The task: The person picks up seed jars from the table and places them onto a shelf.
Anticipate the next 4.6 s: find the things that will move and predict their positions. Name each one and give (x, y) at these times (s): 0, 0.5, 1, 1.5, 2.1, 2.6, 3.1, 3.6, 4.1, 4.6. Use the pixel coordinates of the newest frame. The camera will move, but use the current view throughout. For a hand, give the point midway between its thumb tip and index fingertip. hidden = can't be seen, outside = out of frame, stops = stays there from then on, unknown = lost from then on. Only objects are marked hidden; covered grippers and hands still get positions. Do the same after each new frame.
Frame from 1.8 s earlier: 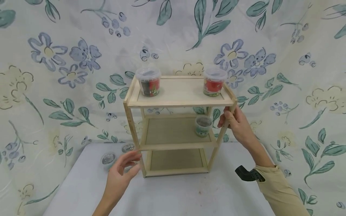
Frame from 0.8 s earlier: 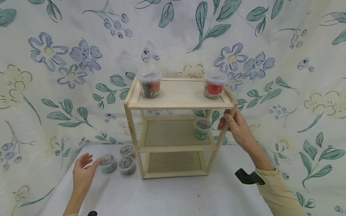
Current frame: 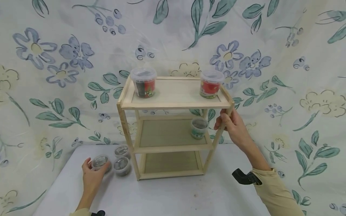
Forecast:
small seed jar with teal label: (101, 164) (101, 163) (100, 163) (99, 167) (99, 160) (109, 161) (124, 166) (139, 160) (151, 140) (151, 128)
left hand: (91, 158) (94, 158) (94, 158) (94, 160) (94, 153) (107, 154) (121, 159) (137, 154) (147, 134) (146, 123)

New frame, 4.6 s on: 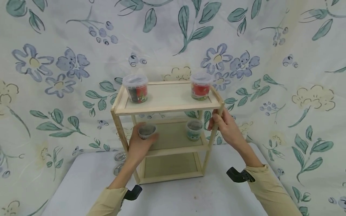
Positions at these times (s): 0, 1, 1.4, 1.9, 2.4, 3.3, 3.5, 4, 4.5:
left hand: (143, 127) (141, 127) (141, 128) (141, 132) (141, 140) (104, 155) (99, 156) (103, 166) (114, 168)

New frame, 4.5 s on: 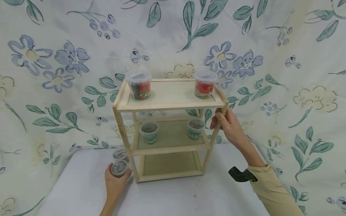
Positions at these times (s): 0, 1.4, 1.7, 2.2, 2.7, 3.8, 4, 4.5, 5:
small clear jar of dark seeds: (119, 169) (117, 173) (114, 173) (121, 182) (148, 175) (186, 156) (189, 156) (193, 158) (192, 158)
left hand: (113, 166) (110, 169) (108, 169) (116, 176) (142, 170) (176, 153) (179, 152) (182, 153) (182, 154)

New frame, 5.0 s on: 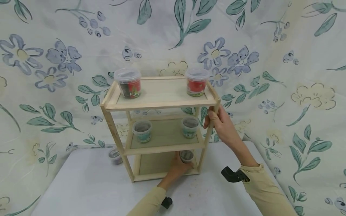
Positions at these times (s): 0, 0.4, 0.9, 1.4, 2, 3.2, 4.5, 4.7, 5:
left hand: (178, 153) (177, 154) (170, 158) (163, 165) (143, 175) (105, 162) (110, 152) stops

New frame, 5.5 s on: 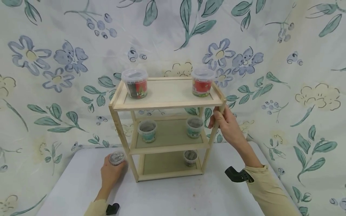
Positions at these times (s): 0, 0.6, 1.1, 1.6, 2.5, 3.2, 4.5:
small clear jar of dark seeds: (117, 159) (115, 167) (123, 179) (141, 175) (152, 159) (153, 161) (152, 161)
left hand: (110, 158) (111, 165) (120, 174) (137, 170) (145, 156) (145, 159) unknown

